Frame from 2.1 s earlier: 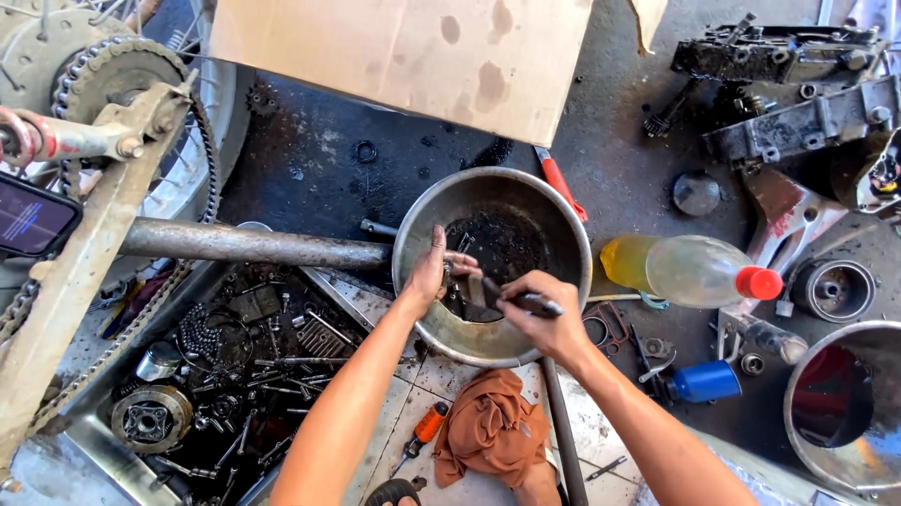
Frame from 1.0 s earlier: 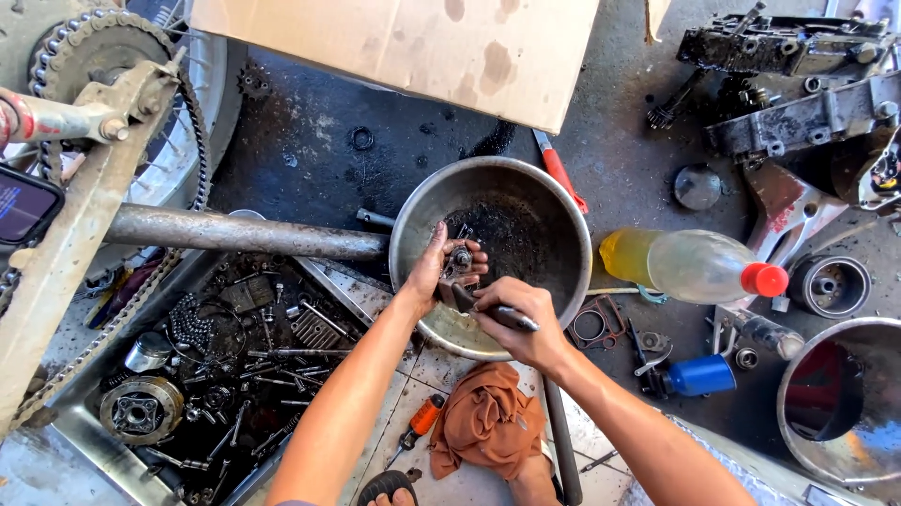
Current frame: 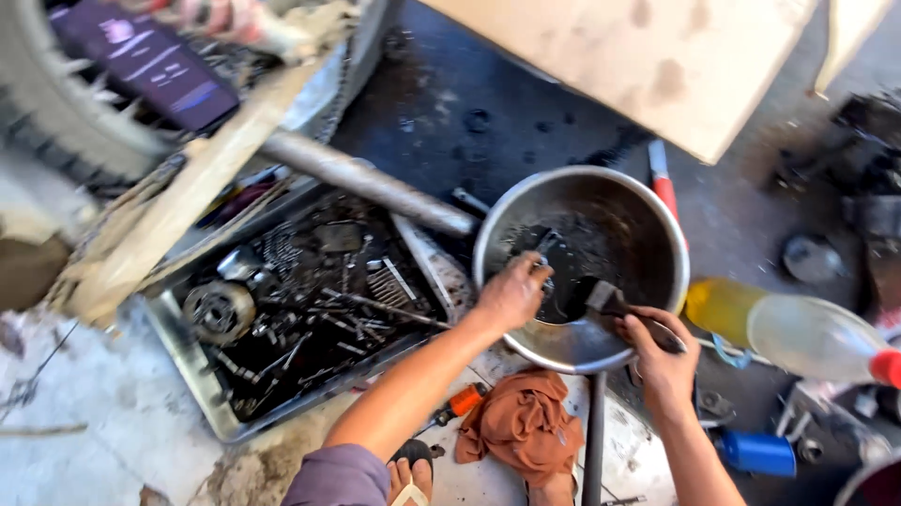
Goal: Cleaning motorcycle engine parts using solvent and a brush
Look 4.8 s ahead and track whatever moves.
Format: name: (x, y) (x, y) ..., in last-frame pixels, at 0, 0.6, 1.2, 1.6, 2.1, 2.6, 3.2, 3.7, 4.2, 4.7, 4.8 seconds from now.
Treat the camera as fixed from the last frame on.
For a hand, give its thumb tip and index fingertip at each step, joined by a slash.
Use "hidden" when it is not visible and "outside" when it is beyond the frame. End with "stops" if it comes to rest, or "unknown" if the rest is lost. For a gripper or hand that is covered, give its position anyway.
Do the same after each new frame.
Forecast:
paintbrush with dark handle: (631, 312) (605, 308) (607, 308) (612, 308) (593, 307) (587, 319) (603, 309) (595, 312) stops
small dark metal part: hidden hidden (319, 258) (347, 243) (516, 274) (521, 274) (522, 284) hidden hidden hidden hidden
few steel bolts: hidden hidden hidden hidden hidden hidden hidden hidden (268, 344) (241, 343) (247, 339)
left hand: (534, 288)/(546, 270) (328, 257)/(337, 235) (322, 261)/(317, 248) (361, 241)/(350, 239) (521, 282)/(533, 262) (520, 280)/(528, 265) (515, 289)/(522, 279) (304, 317)/(308, 296) (277, 346)/(262, 342) (248, 332)/(238, 347) (256, 333)/(244, 338)
right hand: (632, 322)/(635, 311) (608, 320)/(614, 312) (608, 321)/(616, 310) (606, 322)/(616, 314) (587, 311)/(590, 307) (582, 326)/(588, 325) (601, 319)/(604, 306) (601, 322)/(606, 317) (594, 312)/(601, 306) stops

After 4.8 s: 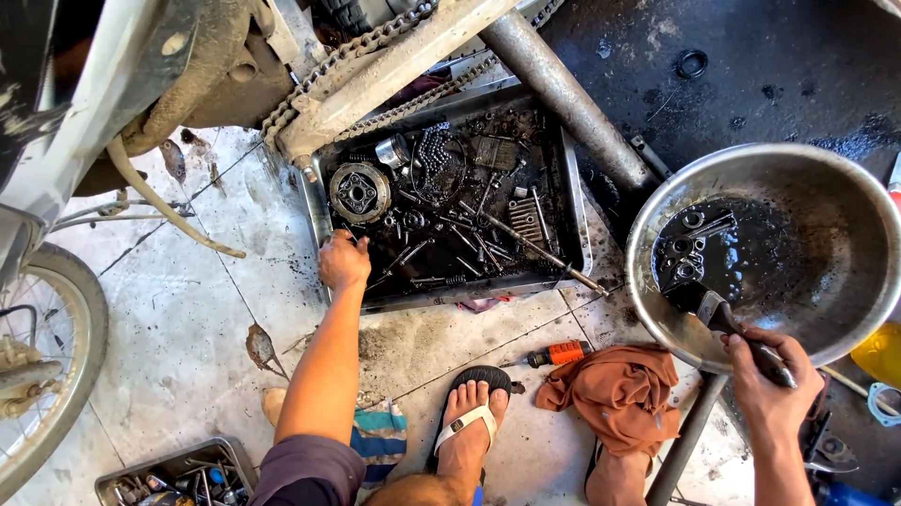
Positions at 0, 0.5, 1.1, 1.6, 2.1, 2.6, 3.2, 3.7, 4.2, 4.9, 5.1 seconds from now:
paintbrush with dark handle: (732, 330) (737, 329) (741, 343) (772, 357) (769, 361) (814, 347) (796, 338) (778, 333) (802, 338) (770, 329) (742, 331)
few steel bolts: (352, 240) (447, 263) (487, 263) (528, 263) (679, 281) (673, 278) (664, 268) (661, 243) (718, 275) (710, 270) (674, 272)
left hand: (362, 238)/(349, 239) (451, 272)/(444, 252) (543, 277)/(549, 258) (532, 272)/(537, 259) (675, 297)/(692, 276) (656, 290)/(672, 288) (668, 272)/(675, 257) (662, 248)/(665, 236) (714, 297)/(722, 278) (686, 282)/(707, 270) (665, 279)/(681, 270)
right hand: (735, 340)/(749, 333) (737, 342)/(748, 334) (732, 351)/(740, 347) (759, 360)/(767, 353) (757, 361)/(764, 354) (799, 355)/(811, 351) (783, 348)/(793, 342) (764, 336)/(769, 326) (801, 358)/(812, 348) (768, 349)/(770, 334) (738, 350)/(746, 335)

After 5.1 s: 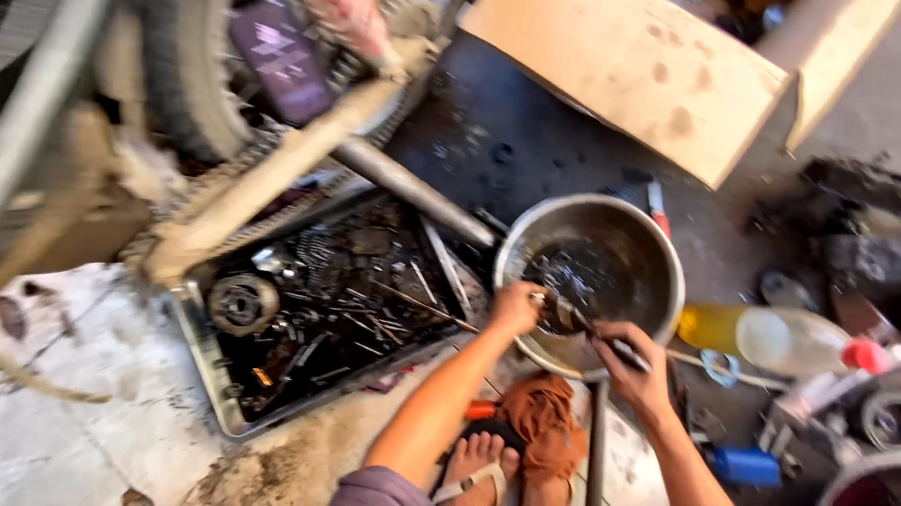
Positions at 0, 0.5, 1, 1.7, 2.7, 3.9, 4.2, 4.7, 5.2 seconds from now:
paintbrush with dark handle: (594, 332) (602, 336) (605, 337) (608, 335) (588, 341) (602, 334) (598, 344) (604, 341) (613, 349)
silver piston: (273, 260) (273, 260) (273, 260) (273, 260) (273, 260) (273, 260) (273, 260) (262, 264) (282, 290)
dark coil springs: hidden hidden (435, 323) (538, 304) (531, 308) (533, 297) (515, 293) stops
left hand: (535, 306)/(544, 295) (408, 325)/(409, 324) (422, 336)/(420, 319) (519, 316)/(534, 301) (519, 288)/(523, 315) (517, 299)/(522, 287) (432, 290)/(430, 283) (267, 281)/(250, 241) (300, 297)/(265, 279)
right hand: (598, 348)/(598, 334) (599, 346)/(605, 342) (598, 344)/(602, 337) (607, 341)/(610, 338) (586, 350)/(588, 348) (600, 343)/(605, 333) (599, 358)/(607, 345) stops

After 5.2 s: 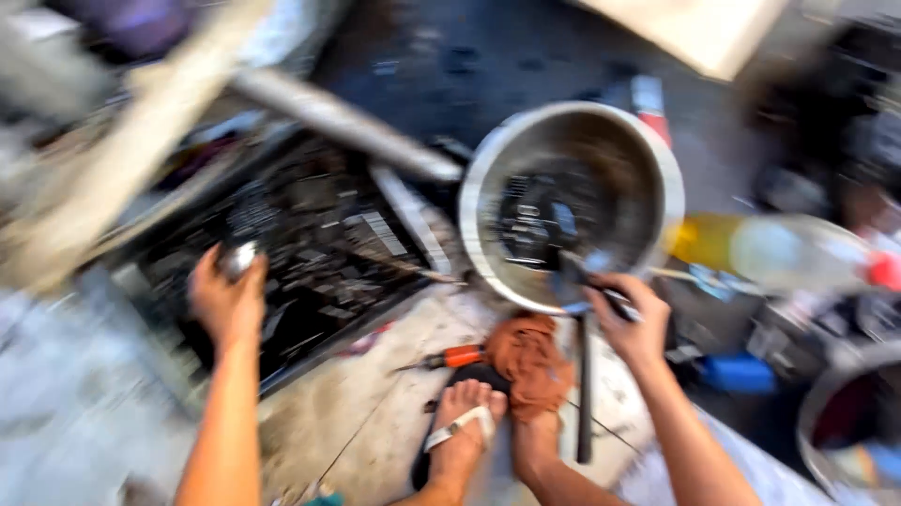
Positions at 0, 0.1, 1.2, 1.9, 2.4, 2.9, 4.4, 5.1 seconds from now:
paintbrush with dark handle: (597, 287) (591, 295) (589, 288) (600, 272) (598, 273) (602, 278) (576, 286) (588, 286)
silver piston: (238, 260) (297, 263) (440, 92) stops
round clutch assembly: (192, 287) (192, 287) (192, 287) (192, 292) (218, 326) (245, 361) stops
left hand: (261, 264)/(219, 250) (297, 260)/(287, 253) (328, 250)/(319, 237) (232, 295)/(214, 271) (232, 295)/(206, 278) (217, 282)/(194, 254) (513, 214)/(541, 233) (518, 259)/(531, 257)

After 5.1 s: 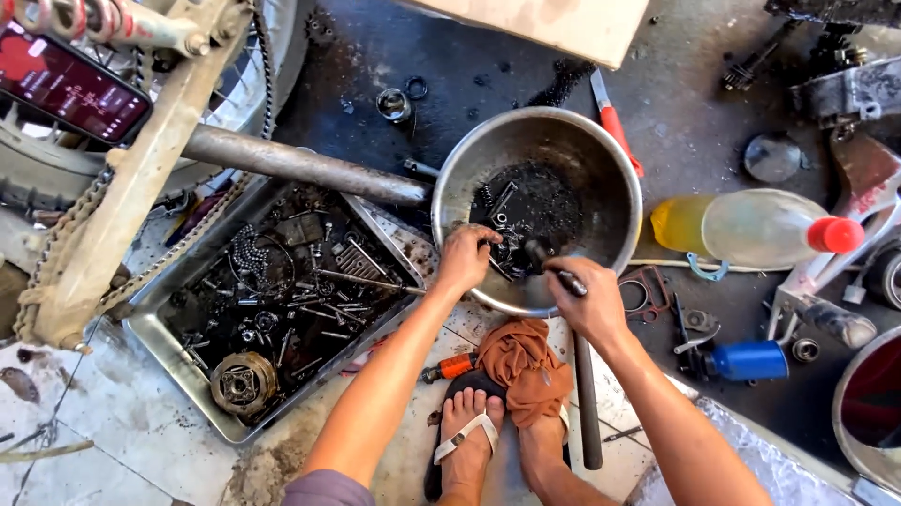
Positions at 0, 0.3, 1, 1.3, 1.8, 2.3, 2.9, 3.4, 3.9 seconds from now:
paintbrush with dark handle: (555, 266) (535, 277) (572, 256) (580, 245) (563, 264) (552, 255) (593, 250) (584, 202) (584, 202)
left hand: (484, 250)/(496, 246) (478, 252)/(494, 210) (477, 254)/(493, 209) (479, 232)/(484, 223) (472, 219)/(477, 232) (470, 222)/(481, 225) (494, 214)/(480, 190) (494, 270)/(486, 213) (475, 249)/(479, 223)
right hand: (547, 278)/(545, 265) (530, 286)/(522, 279) (550, 274)/(544, 267) (552, 267)/(548, 252) (524, 282)/(524, 278) (527, 275)/(525, 269) (597, 275)/(604, 259) (694, 262)/(734, 252) (663, 262)/(747, 254)

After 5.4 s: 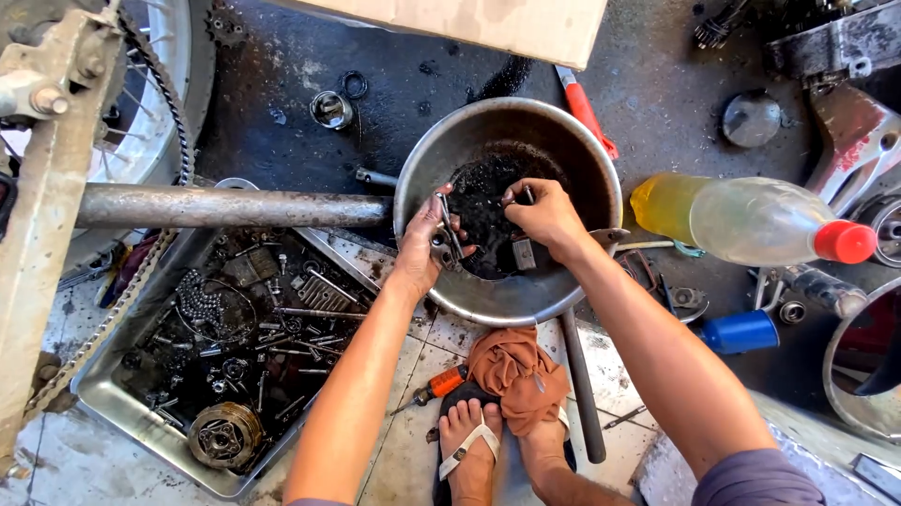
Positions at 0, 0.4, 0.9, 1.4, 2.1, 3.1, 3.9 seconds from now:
left hand: (436, 196)/(448, 187) (428, 205)/(449, 193) (447, 216)/(456, 194) (439, 224)/(457, 198) (429, 200)/(466, 204) (412, 206)/(443, 200) (429, 210)/(457, 207)
right hand: (517, 209)/(508, 199) (492, 232)/(472, 204) (487, 264)/(484, 259) (520, 224)/(515, 220) (486, 229)/(476, 200) (470, 260)/(459, 245) (500, 268)/(489, 263)

